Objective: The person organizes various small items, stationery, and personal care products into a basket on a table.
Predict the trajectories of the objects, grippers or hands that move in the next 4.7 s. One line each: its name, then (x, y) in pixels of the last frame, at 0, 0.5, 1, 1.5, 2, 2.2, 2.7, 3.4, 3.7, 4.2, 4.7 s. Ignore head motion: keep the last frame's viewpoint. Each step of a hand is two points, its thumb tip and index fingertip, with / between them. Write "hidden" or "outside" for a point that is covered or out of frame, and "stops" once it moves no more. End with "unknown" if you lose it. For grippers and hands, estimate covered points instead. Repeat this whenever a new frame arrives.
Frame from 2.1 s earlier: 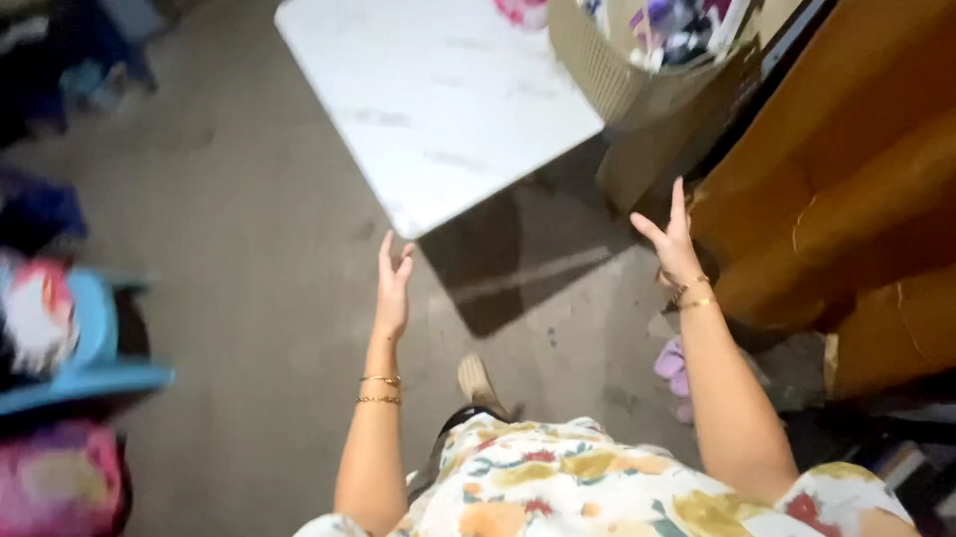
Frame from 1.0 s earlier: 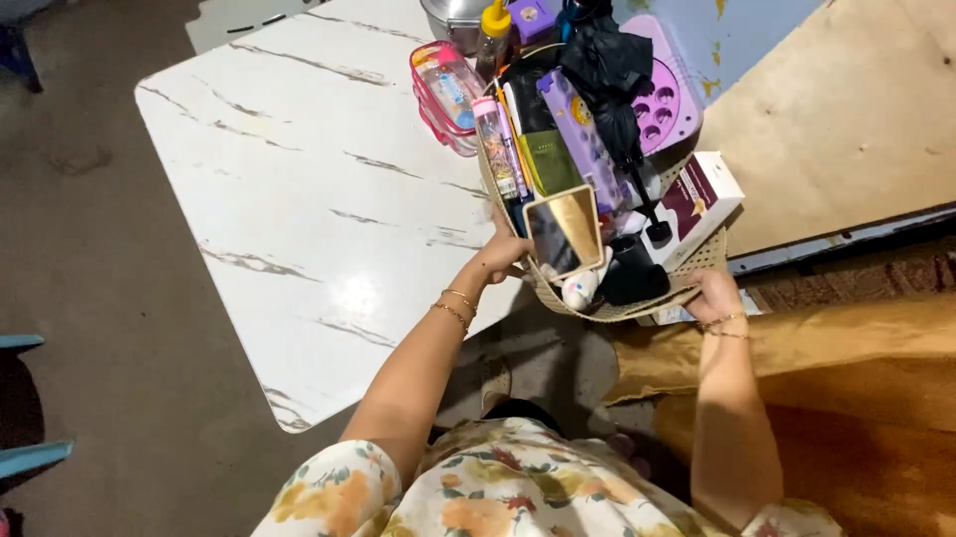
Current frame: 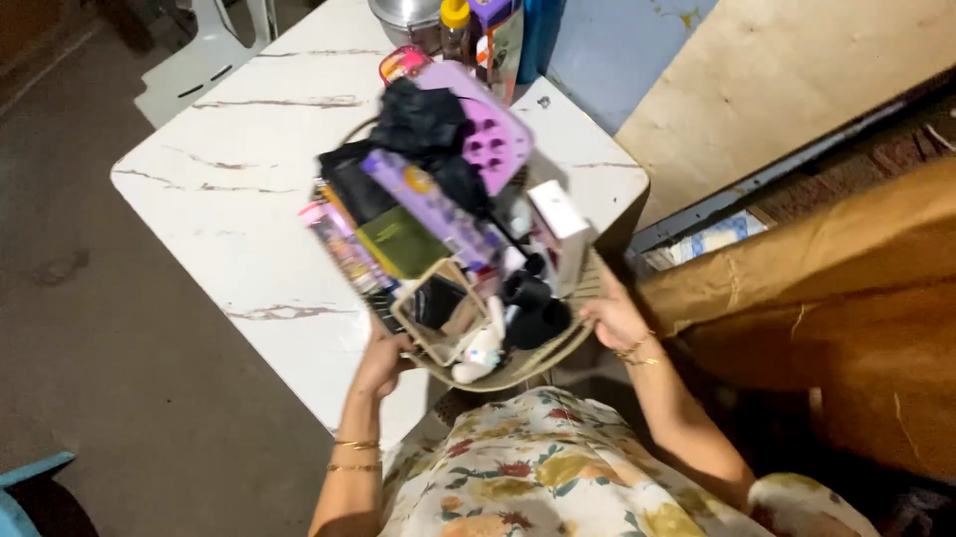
beige perforated plastic basket: (456, 246) (356, 257) (361, 241) stops
black folding umbrella: (433, 142) (433, 142) (433, 142) (300, 142) (289, 175) (244, 222) (405, 151) (469, 185) (495, 161) (488, 124) (371, 187)
purple pop-it game toy: (481, 134) (481, 134) (481, 134) (481, 134) (355, 131) (368, 97) (542, 115) (503, 171) (493, 188) stops
left hand: (412, 346)/(384, 297) (306, 347)/(273, 297) (226, 247)/(167, 218) (352, 179)/(282, 134) (313, 179)/(249, 183) (259, 242)/(240, 234) (441, 173)/(377, 144) (500, 197)/(465, 189) (524, 170)/(490, 163) (397, 223)/(382, 211) (351, 241)/(336, 172)
right hand: (583, 309)/(582, 252) (478, 312)/(491, 248) (471, 248)/(485, 186) (408, 183)/(405, 128) (393, 146)/(388, 97) (412, 104)/(401, 56) (588, 121)/(583, 99) (524, 183)/(526, 165) (541, 187)/(532, 167) (529, 158)/(527, 129) (444, 176)/(385, 153)

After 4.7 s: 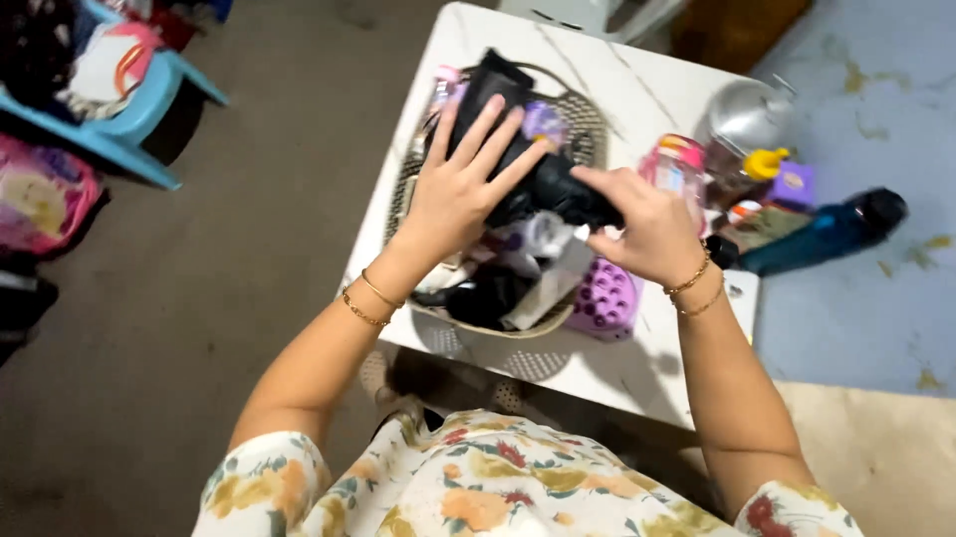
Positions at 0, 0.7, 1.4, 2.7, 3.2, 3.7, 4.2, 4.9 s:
black folding umbrella: (541, 179) (107, 131) outside outside outside outside outside hidden
left hand: (486, 190)/(534, 142) (121, 173)/(124, 140) (74, 12)/outside outside outside outside outside outside
right hand: (589, 232)/(576, 170) (152, 26)/(152, 22) outside outside outside outside outside outside

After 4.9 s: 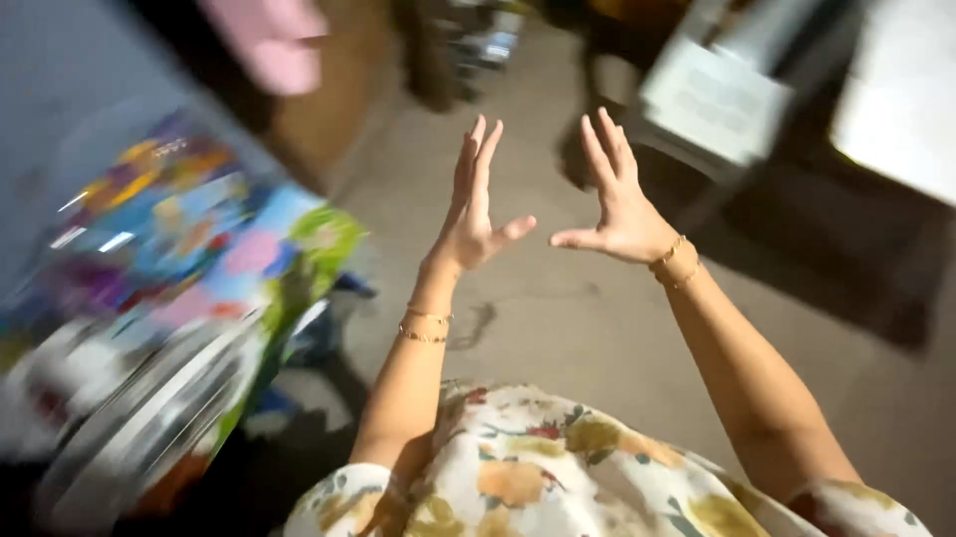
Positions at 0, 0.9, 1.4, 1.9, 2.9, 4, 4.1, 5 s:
purple princess pencil case: hidden hidden outside outside outside (903, 153) (910, 160) outside
white and maroon box: hidden hidden outside outside outside (954, 136) (927, 151) (935, 137)
left hand: (535, 222)/(491, 125) outside outside outside outside (913, 152)/(896, 159) (922, 151)/(906, 160) outside
right hand: (552, 250)/(585, 123) outside outside outside outside outside outside outside

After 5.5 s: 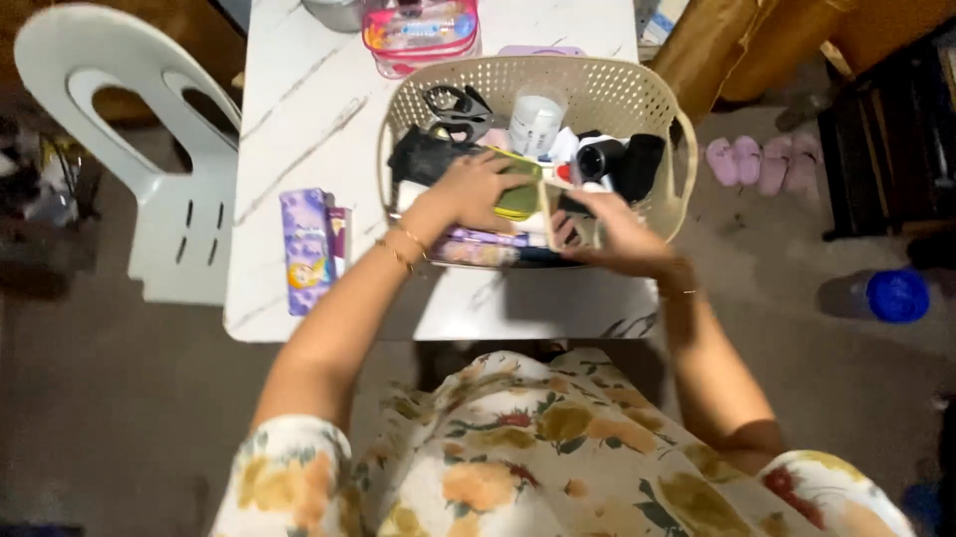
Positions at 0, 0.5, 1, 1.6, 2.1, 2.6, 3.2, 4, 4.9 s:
green and black mesh pouch: (475, 172) (416, 91) (344, 240) (316, 324) (312, 253) (446, 184) (544, 185) stops
folded white papers with drawings: (415, 198) (415, 198) (415, 198) (465, 169) (521, 111) (598, 124) (604, 143) (583, 177) (653, 70)
beige-framed rectangular mirror: (572, 219) hidden hidden (589, 168) stops
left hand: (510, 224)/(533, 172) (390, 79)/(385, 65) (293, 252)/(282, 232) (256, 353)/(251, 332) (267, 257)/(264, 236) (422, 161)/(403, 130) (565, 122)/(589, 114) (533, 188)/(524, 171) (440, 183)/(429, 167)
right hand: (565, 258)/(562, 190) (601, 185)/(584, 161) (589, 145)/(562, 114) (484, 199)/(470, 151) (538, 105)/(546, 53) (654, 89)/(615, 83) (604, 116)/(589, 83) (616, 164)/(567, 151) (702, 94)/(682, 57)

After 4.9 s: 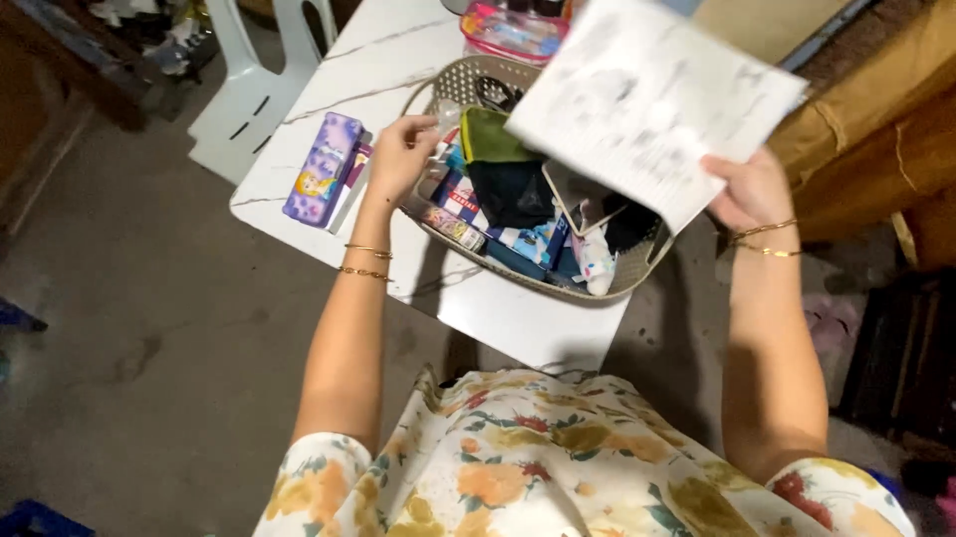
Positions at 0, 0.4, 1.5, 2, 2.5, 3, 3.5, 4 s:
folded white papers with drawings: (654, 107) (728, 129) (620, 185) (602, 199) (575, 166) (506, 148) (611, 142) (581, 148)
blue and white striped pouch: (500, 221) (508, 219) (514, 187) (496, 193) (498, 192) (472, 170) (676, 146) (660, 117)
left hand: (441, 134)/(442, 119) (465, 184)/(445, 167) (470, 148)/(494, 114) (493, 199)/(460, 110) (503, 213)/(457, 148) (496, 159)/(462, 127) (629, 151)/(582, 125) (564, 162)/(508, 130)
right hand: (701, 158)/(698, 119) (762, 180)/(776, 139) (651, 200)/(641, 152) (622, 202)/(612, 162) (571, 171)/(575, 150) (497, 191)/(502, 151) (638, 172)/(637, 137) (624, 151)/(610, 117)

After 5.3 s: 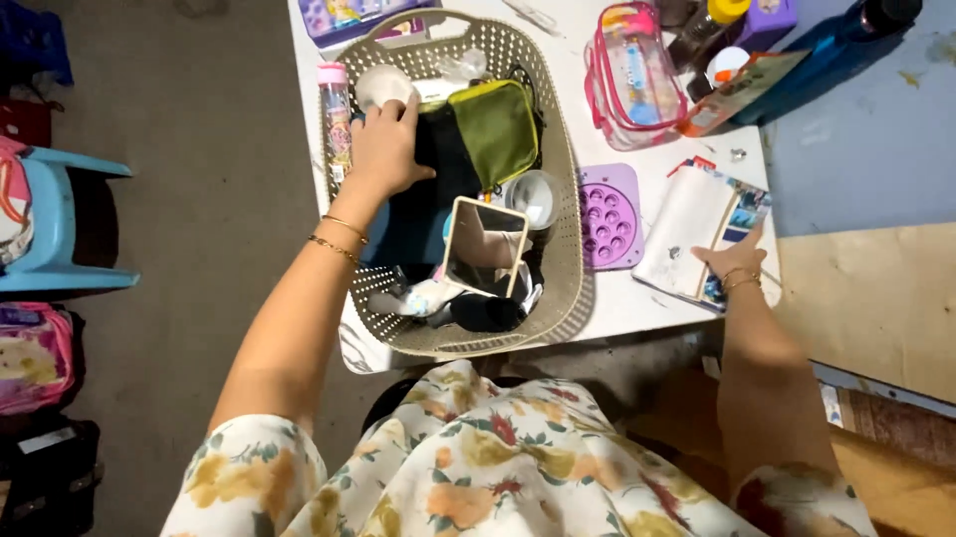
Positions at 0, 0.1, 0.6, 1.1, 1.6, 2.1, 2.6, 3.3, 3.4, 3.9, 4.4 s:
green and black mesh pouch: (471, 137) (468, 139) (418, 192) (459, 169) (678, 121) (562, 134) (489, 162) (518, 200) stops
folded white papers with drawings: (690, 231) (689, 229) (675, 267) stops
blue and white striped pouch: (732, 227) (737, 227) (717, 282) stops
dark teal fabric pouch: (400, 231) (400, 231) (400, 231) (413, 183) (558, 165) (502, 223) (453, 243) (446, 255) (449, 252) (464, 248) (467, 243)
left hand: (434, 176)/(416, 99) (427, 173)/(413, 107) (406, 230)/(362, 187) (429, 223)/(408, 190) (550, 232)/(556, 178) (507, 176)/(469, 124) (463, 141)/(473, 131) (434, 237)/(456, 136) (419, 233)/(454, 147) (443, 243)/(456, 145) (436, 239)/(436, 150)
right hand: (691, 250)/(768, 217) (689, 254)/(750, 222) (552, 150)/(562, 126) (462, 181)/(480, 146) (579, 209)/(596, 177) (543, 204)/(553, 182) (460, 195)/(484, 198) (499, 260)/(508, 242) (507, 258)/(516, 250) (471, 262)/(493, 251) (490, 247)/(498, 246)

